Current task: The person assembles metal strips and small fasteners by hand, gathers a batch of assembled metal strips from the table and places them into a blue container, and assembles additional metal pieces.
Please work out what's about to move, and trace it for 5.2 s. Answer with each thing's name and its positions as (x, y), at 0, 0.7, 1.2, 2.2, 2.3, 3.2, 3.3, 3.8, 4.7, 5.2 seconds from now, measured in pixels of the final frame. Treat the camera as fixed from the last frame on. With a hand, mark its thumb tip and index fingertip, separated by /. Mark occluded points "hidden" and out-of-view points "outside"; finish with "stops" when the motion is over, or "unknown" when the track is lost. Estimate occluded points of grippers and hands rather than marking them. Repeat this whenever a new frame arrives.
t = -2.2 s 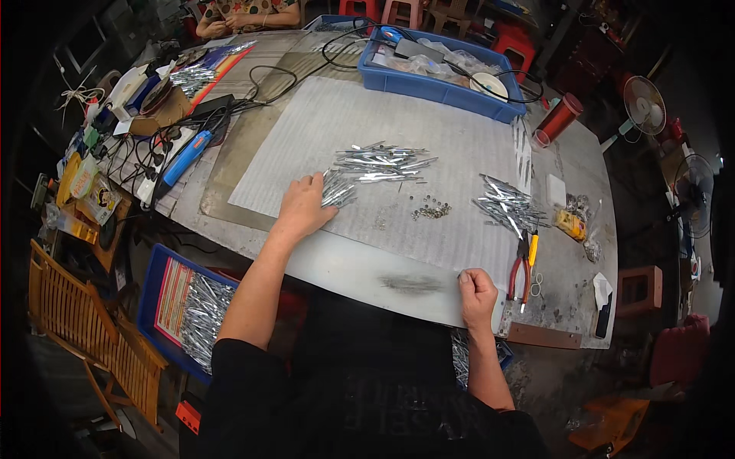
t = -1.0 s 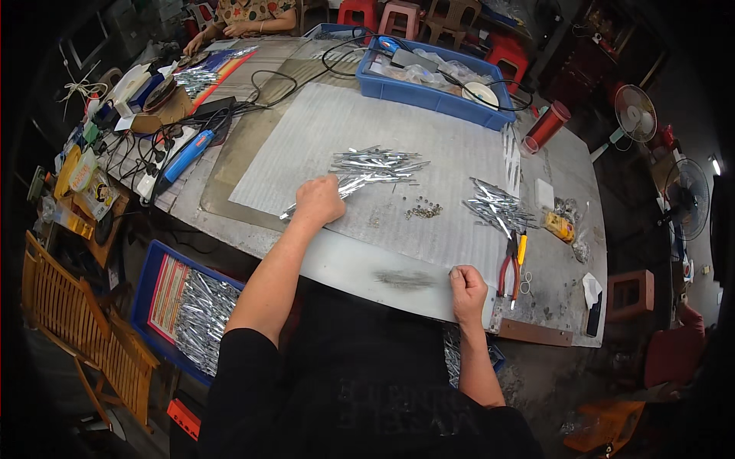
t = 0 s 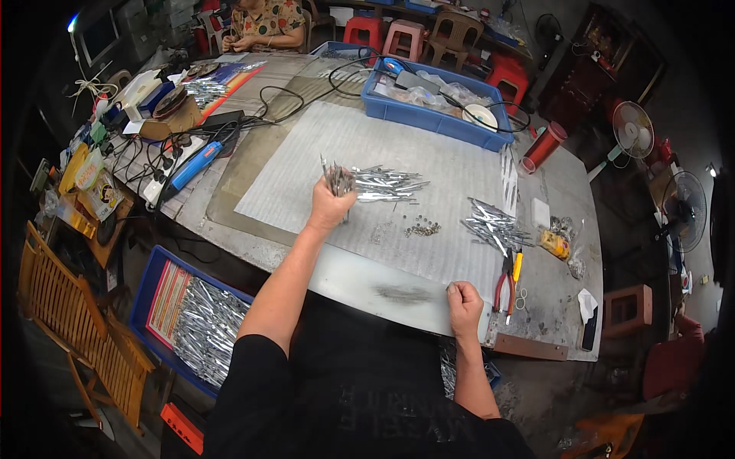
bundle of silver metal strips: (339, 184) (339, 193) (339, 196) (149, 301) (150, 314) (161, 336) (163, 337) (165, 340) (168, 339) (177, 342)
left hand: (355, 188)/(349, 176) (354, 196)/(346, 173) (354, 199)/(346, 178) (157, 288)/(147, 283) (158, 306)/(148, 301) (168, 330)/(159, 328) (170, 333)/(162, 332) (172, 333)/(163, 337) (177, 335)/(169, 338) (183, 338)/(175, 342)
right hand: (451, 286)/(452, 289) (452, 286)/(453, 289) (453, 287)/(453, 290) (465, 280)/(462, 284) stops

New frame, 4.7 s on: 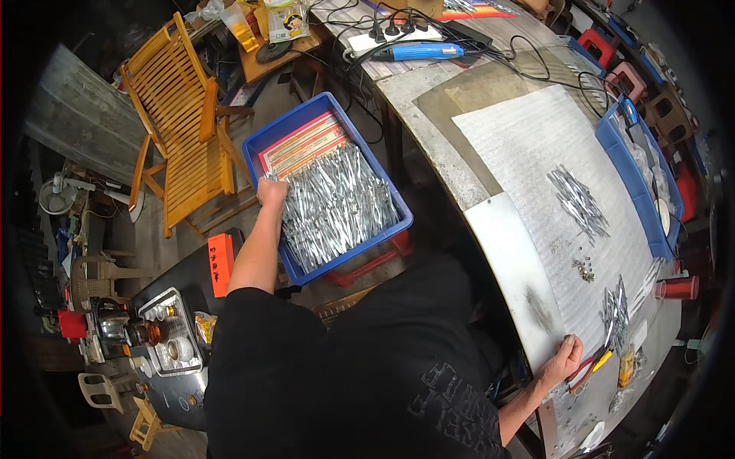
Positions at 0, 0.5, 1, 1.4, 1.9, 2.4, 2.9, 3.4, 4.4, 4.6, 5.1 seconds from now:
bundle of silver metal strips: (272, 179) (279, 187) (286, 188) (288, 196) (291, 195) hidden hidden hidden hidden hidden hidden
left hand: (284, 181)/(273, 178) (287, 188)/(275, 186) (291, 189)/(275, 187) (290, 189)/(275, 182) (277, 177)/(271, 174) (324, 150)/(321, 139) (522, 202)/(531, 192) (559, 208)/(564, 203) (537, 224)/(544, 217) (536, 224)/(541, 218) (541, 227)/(546, 221)
right hand: (571, 338)/(566, 337) (570, 338)/(565, 338) (571, 338)/(565, 338) (570, 339)/(565, 339) (572, 336)/(566, 335) (564, 338)/(561, 338) (559, 332)/(557, 333) (558, 329)/(556, 331) (560, 329)/(557, 332) (559, 328)/(556, 331) (574, 270)/(577, 260)

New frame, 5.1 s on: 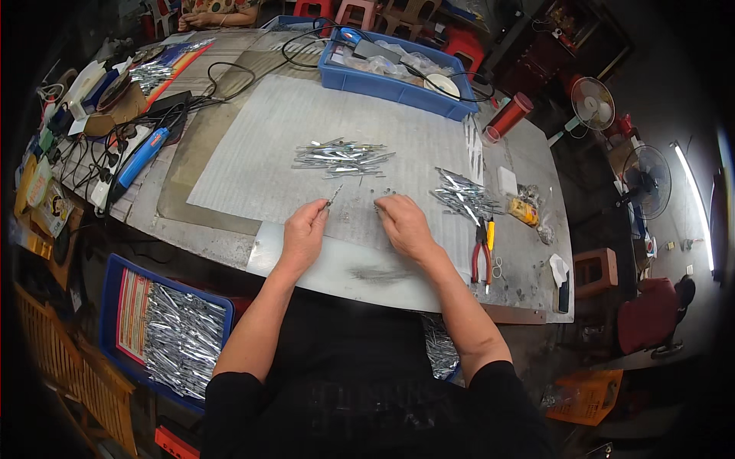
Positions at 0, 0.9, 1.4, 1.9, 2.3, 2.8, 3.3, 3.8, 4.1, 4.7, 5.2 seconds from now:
right hand: (385, 212)/(380, 203) (384, 202)/(376, 193) (372, 201)/(364, 194) (386, 199)/(379, 193) (378, 202)/(370, 196) (376, 204)/(368, 196) (377, 205)/(370, 196) (378, 206)/(370, 198) (380, 201)/(375, 191) (378, 204)/(368, 196) (380, 200)/(372, 189)

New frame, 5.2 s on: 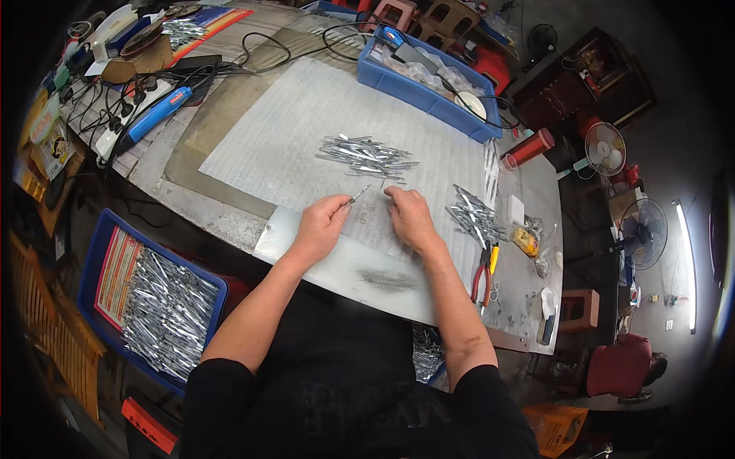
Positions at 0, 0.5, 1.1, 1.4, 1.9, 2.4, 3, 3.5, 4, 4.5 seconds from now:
right hand: (394, 206)/(389, 192) (393, 209)/(384, 197) (381, 205)/(377, 193) (383, 203)/(376, 194) (385, 209)/(379, 200) (387, 216)/(380, 207) (390, 216)/(385, 208) (384, 221)/(383, 215) stops

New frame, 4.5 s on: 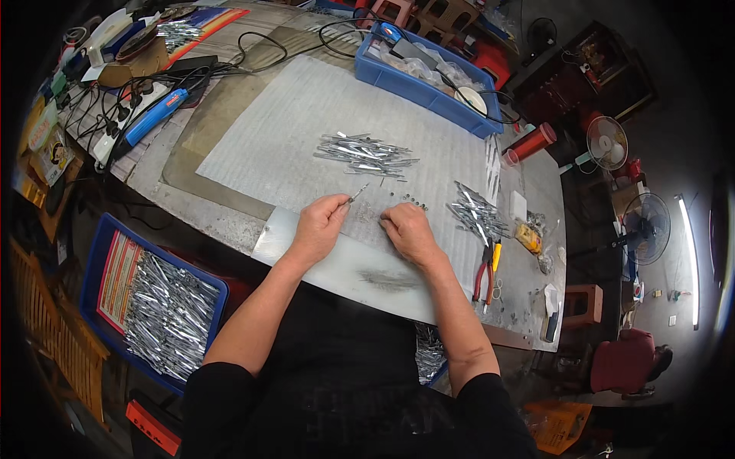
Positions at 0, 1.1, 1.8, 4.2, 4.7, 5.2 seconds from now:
thin silver metal strip: (353, 199) (365, 213) (380, 244) (383, 256) (381, 254) (364, 243)
small metal fastener: hidden (395, 220) (391, 244) (393, 244) (391, 243) (418, 212)
left hand: (345, 208)/(348, 200) (359, 220)/(359, 212) (378, 253)/(378, 242) (382, 266)/(382, 257) (379, 264)/(381, 258) (364, 251)/(362, 243)
right hand: (385, 223)/(386, 219) (394, 227)/(392, 227) (393, 247)/(391, 247) (396, 246)/(391, 248) (394, 246)/(392, 247) (420, 219)/(419, 213)

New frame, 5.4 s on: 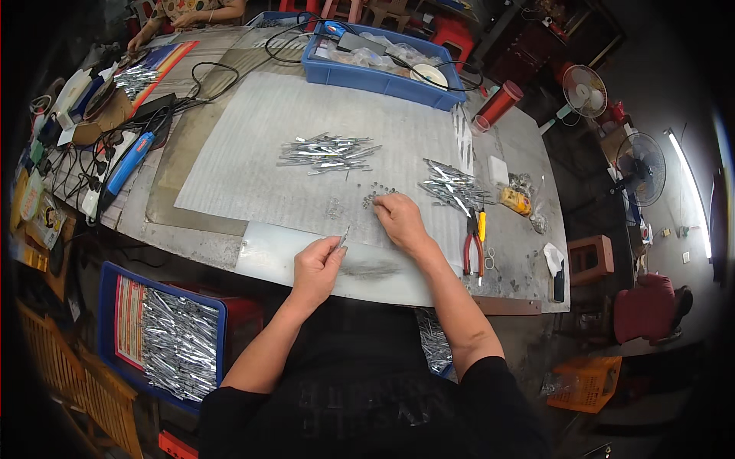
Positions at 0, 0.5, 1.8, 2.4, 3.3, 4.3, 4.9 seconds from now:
thin silver metal strip: (343, 239) (345, 240) (345, 241) (346, 237) (365, 243) (367, 241) (371, 243)
left hand: (342, 250)/(340, 241) (344, 251)/(343, 243) (345, 251)/(343, 242) (346, 251)/(348, 239) (358, 255)/(363, 235) unknown
right hand: (378, 207)/(377, 203) (371, 206)/(372, 205) (371, 217)/(375, 216) (375, 212)/(375, 211) (373, 243)/(369, 240) (375, 240)/(365, 238) (378, 233)/(367, 242)

